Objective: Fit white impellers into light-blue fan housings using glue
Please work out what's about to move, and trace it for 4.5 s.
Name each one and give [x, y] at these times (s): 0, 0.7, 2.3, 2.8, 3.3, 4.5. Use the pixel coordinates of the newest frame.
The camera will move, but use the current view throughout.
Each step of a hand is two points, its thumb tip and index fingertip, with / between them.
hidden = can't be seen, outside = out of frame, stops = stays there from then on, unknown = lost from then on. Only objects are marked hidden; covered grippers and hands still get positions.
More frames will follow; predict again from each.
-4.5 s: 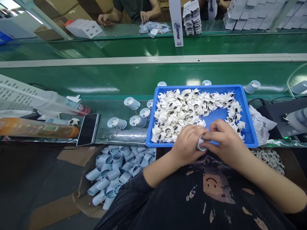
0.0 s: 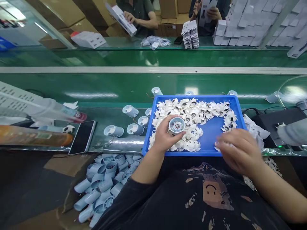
translucent glue bottle: [295, 132] hidden hidden hidden [273, 115] [286, 131]
light-blue fan housing: [177, 126] [186, 142] hidden hidden hidden hidden
light-blue fan housing: hidden hidden hidden [116, 168] [211, 153] [182, 139]
left hand: [184, 131]/[178, 118] [193, 147]/[188, 133] [144, 160]/[141, 158] [126, 158]/[116, 152] [218, 160]/[220, 144] [191, 143]/[188, 132]
right hand: [209, 139]/[206, 135] [202, 136]/[198, 135] unknown

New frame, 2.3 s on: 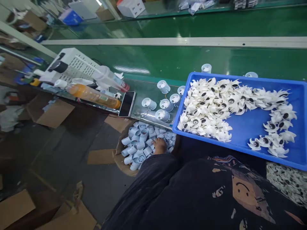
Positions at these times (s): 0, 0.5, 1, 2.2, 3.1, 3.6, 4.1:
light-blue fan housing: hidden [149, 135] [263, 154] [216, 127] [213, 128] [209, 128] [210, 132]
left hand: [168, 135]/[166, 132] [157, 130]/[150, 123] [263, 163]/[275, 145] [224, 133]/[225, 120] [223, 135]/[222, 121] [218, 136]/[216, 120] [214, 144]/[215, 121]

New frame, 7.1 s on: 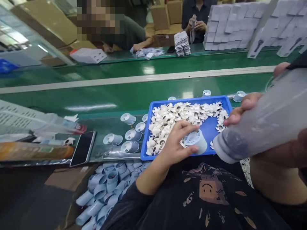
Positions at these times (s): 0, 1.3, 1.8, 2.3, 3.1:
translucent glue bottle: hidden [271, 126] [268, 116] [261, 115] hidden
light-blue fan housing: [195, 141] [215, 164] [208, 154] [172, 140] [183, 141]
left hand: [201, 155]/[200, 127] [231, 174]/[231, 158] [215, 166]/[217, 140] [180, 143]/[172, 131] [186, 145]/[176, 132]

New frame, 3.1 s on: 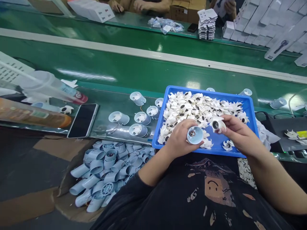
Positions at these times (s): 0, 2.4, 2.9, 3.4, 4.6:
translucent glue bottle: hidden hidden hidden [305, 126] outside
light-blue fan housing: [194, 135] [180, 84] stops
light-blue fan housing: hidden hidden [115, 161] [214, 152] [173, 119]
left hand: [205, 142]/[198, 127] [145, 154]/[140, 152] [124, 156]/[111, 145] [246, 170]/[248, 148] [189, 125]/[180, 109]

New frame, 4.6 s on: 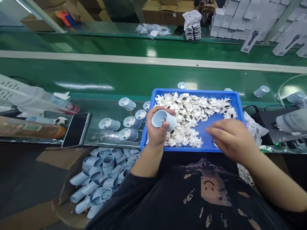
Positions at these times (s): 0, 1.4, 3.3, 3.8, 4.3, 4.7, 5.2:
translucent glue bottle: [293, 121] hidden hidden hidden [301, 114] outside [303, 123]
light-blue fan housing: [164, 120] [192, 148] [165, 87] stops
light-blue fan housing: hidden hidden hidden [95, 170] [200, 142] [215, 150] [207, 139]
left hand: [168, 124]/[163, 109] [196, 148]/[199, 136] [150, 153]/[146, 152] [96, 168]/[85, 165] [209, 156]/[220, 140] [242, 167]/[236, 153] [223, 160]/[217, 135]
right hand: [210, 135]/[203, 132] [193, 146]/[192, 145] unknown

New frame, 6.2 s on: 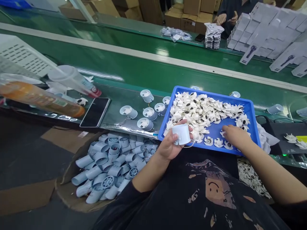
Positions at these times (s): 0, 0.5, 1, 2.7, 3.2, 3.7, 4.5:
translucent glue bottle: [306, 140] [306, 140] hidden hidden hidden [300, 126] [300, 128]
light-blue fan housing: [181, 134] [193, 146] [198, 151] [171, 88] stops
light-blue fan housing: hidden hidden hidden hidden [112, 152] [231, 147] [232, 148]
white impeller: [224, 133] [217, 139] hidden hidden hidden hidden hidden
left hand: [179, 135]/[187, 123] [199, 156]/[203, 133] [208, 150]/[209, 140] [145, 163]/[139, 163] [122, 154]/[109, 145] [230, 154]/[240, 138] [237, 157]/[237, 140]
right hand: [225, 133]/[223, 131] [216, 137]/[211, 133] [204, 149]/[203, 149] unknown

